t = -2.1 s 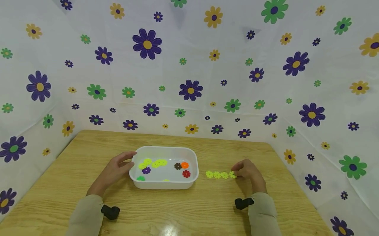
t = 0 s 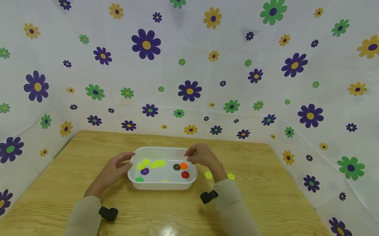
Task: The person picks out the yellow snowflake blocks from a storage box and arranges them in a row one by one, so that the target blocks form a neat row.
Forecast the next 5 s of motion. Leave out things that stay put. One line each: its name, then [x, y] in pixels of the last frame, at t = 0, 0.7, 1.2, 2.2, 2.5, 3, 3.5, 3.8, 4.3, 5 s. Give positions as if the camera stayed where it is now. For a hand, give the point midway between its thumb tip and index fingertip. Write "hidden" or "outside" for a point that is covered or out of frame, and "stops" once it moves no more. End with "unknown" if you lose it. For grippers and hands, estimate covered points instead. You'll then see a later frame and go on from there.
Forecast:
yellow snowflake block: [158, 163] [158, 163] [158, 164] [160, 166] [165, 164] [178, 161] [191, 160] [199, 159] [211, 161] [228, 169]
right hand: [188, 157] [163, 160] [161, 163] [162, 162] [166, 161] [180, 158] [192, 156] [200, 155] [212, 158] [228, 165]

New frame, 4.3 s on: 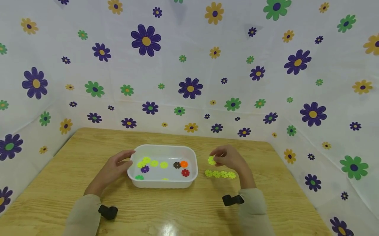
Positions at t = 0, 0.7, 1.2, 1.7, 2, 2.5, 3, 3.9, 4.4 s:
yellow snowflake block: [212, 160] [229, 168] [236, 170] [240, 172] [240, 173] [239, 175] [238, 175] stops
right hand: [213, 156] [229, 164] [236, 166] [240, 168] [241, 169] [240, 171] [239, 171] [238, 171] [237, 169]

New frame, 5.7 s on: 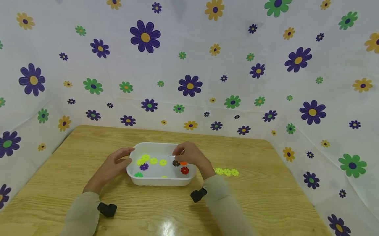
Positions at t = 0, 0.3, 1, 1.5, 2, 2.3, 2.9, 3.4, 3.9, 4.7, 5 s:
yellow snowflake block: [163, 163] [163, 163] [163, 163] [162, 167] [163, 168] [167, 165] [174, 164] [183, 161] [195, 161] [212, 163] [218, 165]
right hand: [176, 156] [170, 158] [164, 161] [164, 164] [165, 164] [168, 161] [176, 160] [186, 157] [196, 157] [214, 160] [220, 161]

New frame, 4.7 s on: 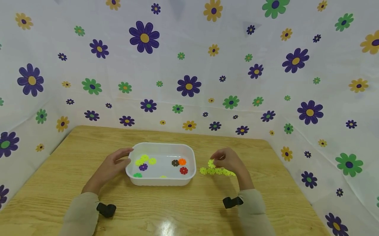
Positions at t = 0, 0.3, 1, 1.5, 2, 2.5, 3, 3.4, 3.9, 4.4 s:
yellow snowflake block: [211, 163] [217, 164] [226, 166] [233, 167] [238, 169] [241, 171] stops
right hand: [213, 159] [219, 161] [227, 162] [234, 162] [239, 165] [242, 166] [242, 168] [242, 169] [243, 166] [238, 162]

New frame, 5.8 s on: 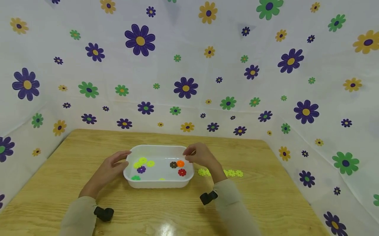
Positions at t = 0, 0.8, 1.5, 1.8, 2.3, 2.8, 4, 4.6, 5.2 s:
yellow snowflake block: [150, 164] [150, 164] [150, 164] [150, 164] [150, 169] [153, 169] [173, 160] [187, 160] [207, 161]
right hand: [186, 155] [166, 158] [153, 161] [152, 163] [152, 167] [156, 164] [175, 156] [189, 155] [207, 156]

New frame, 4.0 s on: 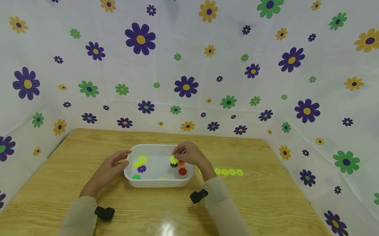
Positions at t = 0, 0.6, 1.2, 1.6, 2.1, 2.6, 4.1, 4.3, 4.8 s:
yellow snowflake block: [174, 159] [188, 159] [208, 160] [218, 163] [226, 164] [233, 165] [247, 170] stops
right hand: [175, 155] [189, 155] [208, 155] [218, 157] [225, 159] [233, 160] [249, 166] stops

